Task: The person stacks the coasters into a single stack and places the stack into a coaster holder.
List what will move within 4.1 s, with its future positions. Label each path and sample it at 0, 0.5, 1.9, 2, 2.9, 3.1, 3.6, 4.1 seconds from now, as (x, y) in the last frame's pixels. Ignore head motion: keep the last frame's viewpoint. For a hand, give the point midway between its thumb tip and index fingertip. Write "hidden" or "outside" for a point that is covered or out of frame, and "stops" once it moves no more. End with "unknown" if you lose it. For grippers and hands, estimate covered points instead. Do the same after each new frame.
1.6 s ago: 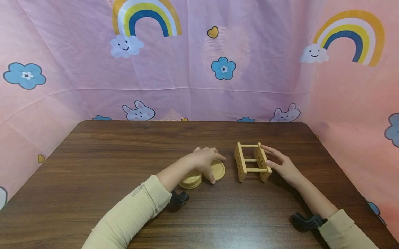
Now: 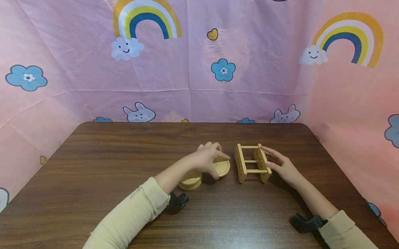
round wooden coaster: (219, 167) (220, 165) (196, 166) (195, 167) (190, 172) stops
left hand: (218, 168) (217, 166) (195, 167) (193, 167) (188, 173) unknown

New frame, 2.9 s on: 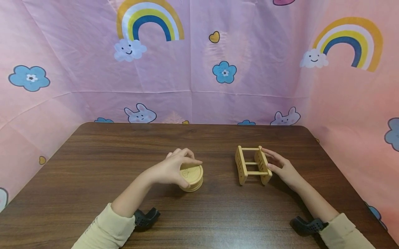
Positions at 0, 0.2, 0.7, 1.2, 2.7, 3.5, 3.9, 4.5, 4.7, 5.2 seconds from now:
right hand: (257, 156) (257, 156) (257, 156) (257, 156) (255, 154) (214, 170) (203, 175) (195, 177) (192, 178) (190, 180)

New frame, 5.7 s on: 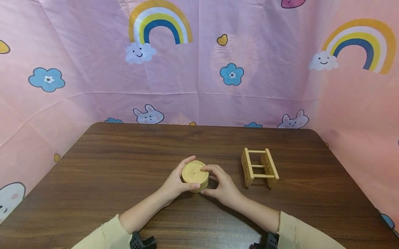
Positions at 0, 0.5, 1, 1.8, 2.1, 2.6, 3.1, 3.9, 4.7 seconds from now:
stack of wooden coasters: (195, 176) (195, 176) (196, 176) (196, 170) (198, 168) (208, 163) (213, 162) (218, 161) (229, 165)
left hand: (191, 170) (192, 170) (192, 170) (188, 162) (189, 158) (198, 154) (201, 154) (207, 157) (219, 161)
right hand: (195, 181) (194, 180) (195, 180) (197, 171) (198, 168) (204, 163) (206, 162) (210, 162) (218, 167)

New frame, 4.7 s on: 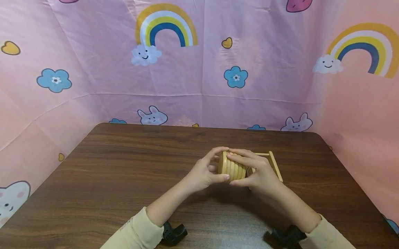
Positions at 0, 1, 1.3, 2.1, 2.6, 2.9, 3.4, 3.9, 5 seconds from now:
stack of wooden coasters: (233, 167) (248, 161) (252, 160) (262, 158) (266, 158) (267, 159) (267, 162) (268, 165) (266, 166)
left hand: (223, 162) (240, 156) (244, 155) (255, 154) (261, 153) (263, 154) (263, 158) (262, 161) (257, 157)
right hand: (222, 169) (238, 164) (242, 163) (253, 161) (259, 161) (261, 161) (261, 164) (260, 166) (268, 163)

